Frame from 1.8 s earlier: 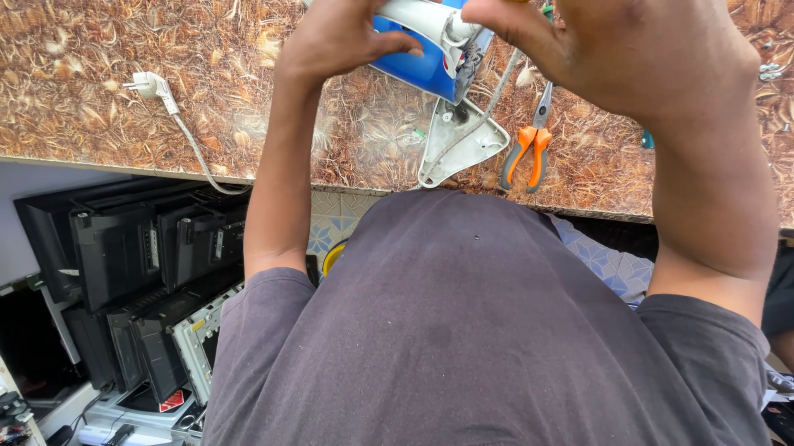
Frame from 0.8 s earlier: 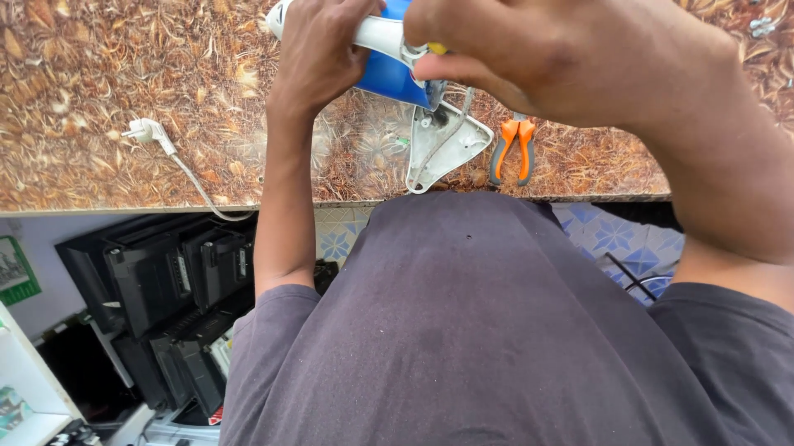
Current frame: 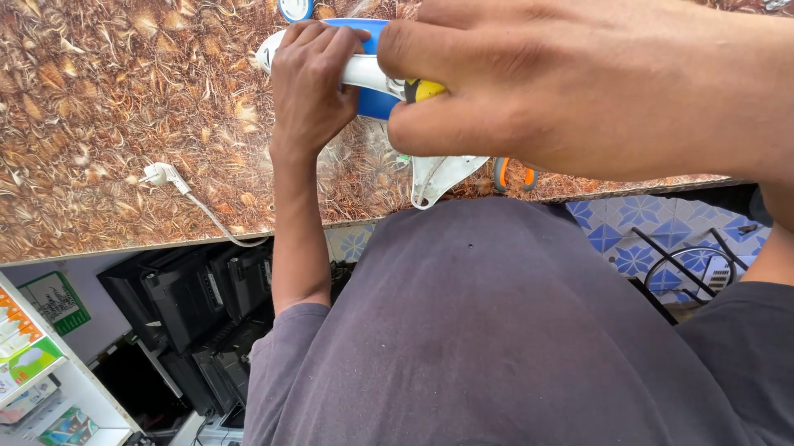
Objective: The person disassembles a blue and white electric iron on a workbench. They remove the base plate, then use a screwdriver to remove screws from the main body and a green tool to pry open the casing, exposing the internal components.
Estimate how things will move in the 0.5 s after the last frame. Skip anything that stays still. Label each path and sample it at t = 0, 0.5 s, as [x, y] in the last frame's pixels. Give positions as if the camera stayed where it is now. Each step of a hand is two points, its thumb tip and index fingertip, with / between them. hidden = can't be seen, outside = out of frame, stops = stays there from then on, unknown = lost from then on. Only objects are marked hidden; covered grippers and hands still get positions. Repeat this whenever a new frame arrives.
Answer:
right hand: [489, 85]/[473, 122] [461, 76]/[447, 95]

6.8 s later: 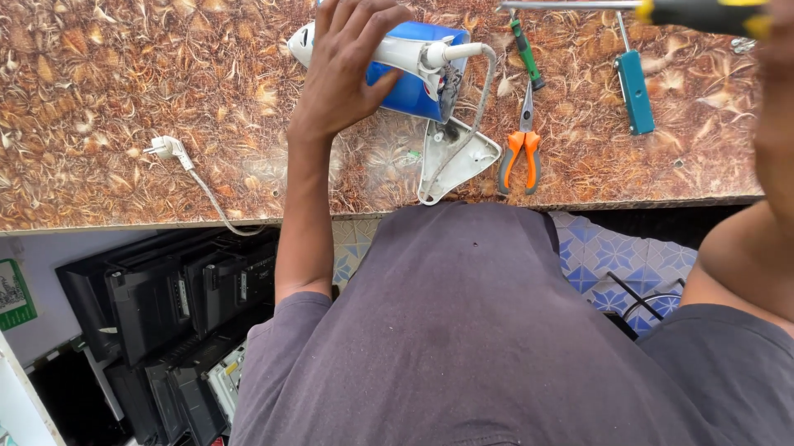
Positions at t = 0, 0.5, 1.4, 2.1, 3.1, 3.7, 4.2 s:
blue and white electric iron: [395, 62] [379, 68] [379, 68] [379, 68] [378, 68] [377, 63] [387, 65]
yellow and black screwdriver: [689, 12] [569, 179] [536, 72] hidden hidden [448, 90] hidden
left hand: [400, 73]/[409, 19] [422, 121]/[453, 156] [398, 122]/[407, 147] [415, 115]/[408, 96] [414, 118]/[403, 92] [408, 112]/[406, 92] [402, 97]/[398, 104]
right hand: [756, 58]/[744, 7] [650, 193]/[638, 158] [476, 78]/[490, 74] [412, 149]/[412, 109] [439, 125]/[476, 114] [452, 124]/[439, 105] [458, 127]/[423, 113]

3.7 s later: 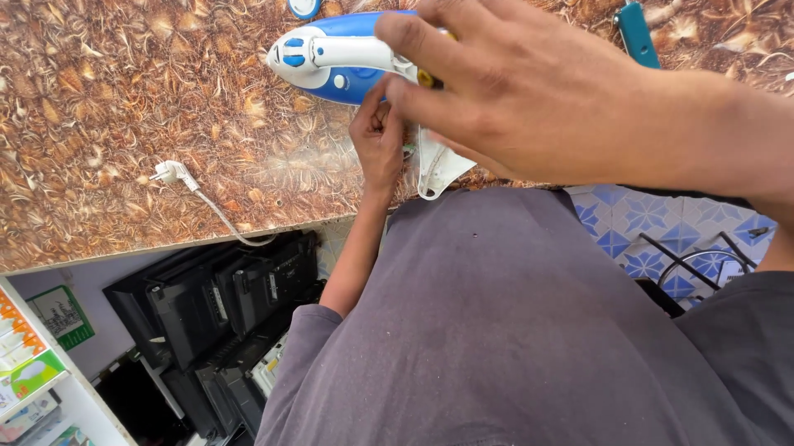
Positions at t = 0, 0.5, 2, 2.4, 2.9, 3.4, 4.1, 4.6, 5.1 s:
blue and white electric iron: [354, 56] [363, 57] [375, 57] [375, 57] [369, 54] [364, 57] [355, 79] [362, 86] [358, 73]
yellow and black screwdriver: [426, 77] hidden [516, 91] [574, 98] [631, 107] [618, 103] [531, 87] [523, 90] [495, 56]
left hand: [399, 100]/[394, 79] [389, 86]/[387, 93] [394, 112]/[434, 123] [415, 115]/[426, 148] [382, 102]/[385, 89] [430, 104]/[398, 73] [438, 103]/[401, 76] [442, 98]/[404, 67] [441, 100]/[406, 69]
right hand: [435, 113]/[418, 96] [443, 116]/[402, 106] [530, 82]/[498, 65] [595, 115]/[572, 59] [671, 113]/[700, 40] [652, 100]/[676, 48] [551, 79]/[559, 43] [560, 73]/[559, 42] [529, 55]/[538, 24]

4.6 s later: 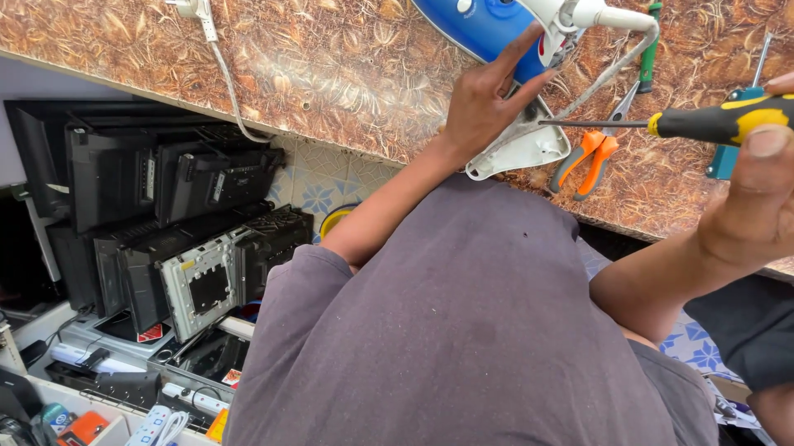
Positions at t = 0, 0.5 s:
blue and white electric iron: [499, 25] [509, 7]
yellow and black screwdriver: [701, 123] [771, 77]
right hand: [769, 127]/[772, 94] outside

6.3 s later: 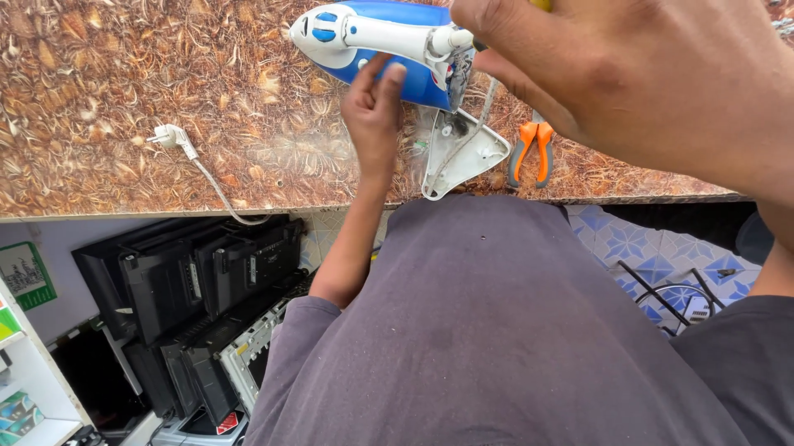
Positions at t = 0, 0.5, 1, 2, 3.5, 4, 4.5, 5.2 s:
blue and white electric iron: [385, 47] [388, 45] [391, 40] [396, 34] [383, 39] [387, 42] [407, 39] [403, 46]
yellow and black screwdriver: hidden [567, 7] outside outside [712, 41] [617, 18] [553, 13] [572, 19]
left hand: [407, 73]/[407, 57] [402, 52]/[399, 84] [419, 54]/[410, 90] [416, 69]/[423, 90] [345, 78]/[376, 92] [340, 35]/[347, 15] [397, 38]/outside [392, 38]/[385, 6]

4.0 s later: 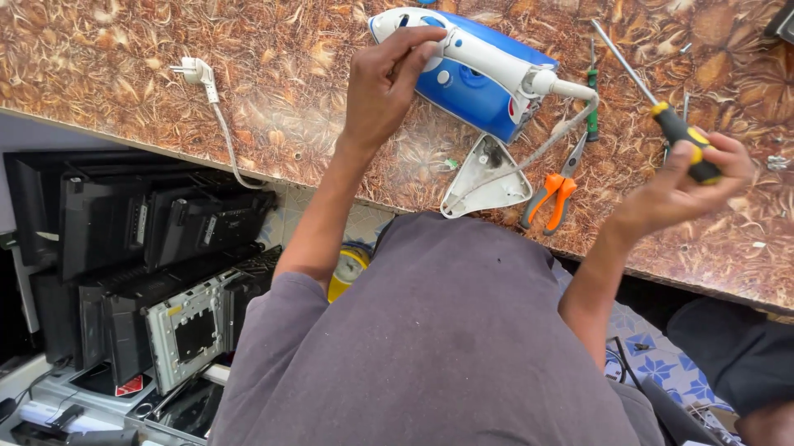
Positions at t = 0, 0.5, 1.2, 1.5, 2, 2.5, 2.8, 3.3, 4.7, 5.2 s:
blue and white electric iron: [469, 72] [481, 73] [480, 80] [480, 81] [483, 81] [481, 83] [484, 82] [482, 82] [509, 62] [510, 62]
yellow and black screwdriver: [670, 124] [607, 96] [665, 119] stops
teal flat-handled screwdriver: [673, 172] [673, 172] [673, 172] [673, 172] [673, 172] [673, 172] [673, 172] [673, 172] [664, 141] [667, 153]
left hand: [429, 50]/[439, 33] [473, 69]/[475, 29] [471, 69]/[473, 37] [472, 70]/[470, 37] [473, 71]/[471, 36] [473, 72]/[472, 38] [469, 72]/[471, 40] [466, 71]/[466, 42] [493, 48]/[481, 19] [495, 48]/[483, 14]
right hand: [693, 141]/[708, 151] [605, 122]/[625, 104] [536, 95]/[525, 73] [527, 91]/[536, 61] [529, 92]/[556, 65] [520, 107]/[536, 73] [534, 104]/[545, 76] [547, 91]/[545, 68] [659, 138]/[692, 123] [583, 120]/[595, 99]

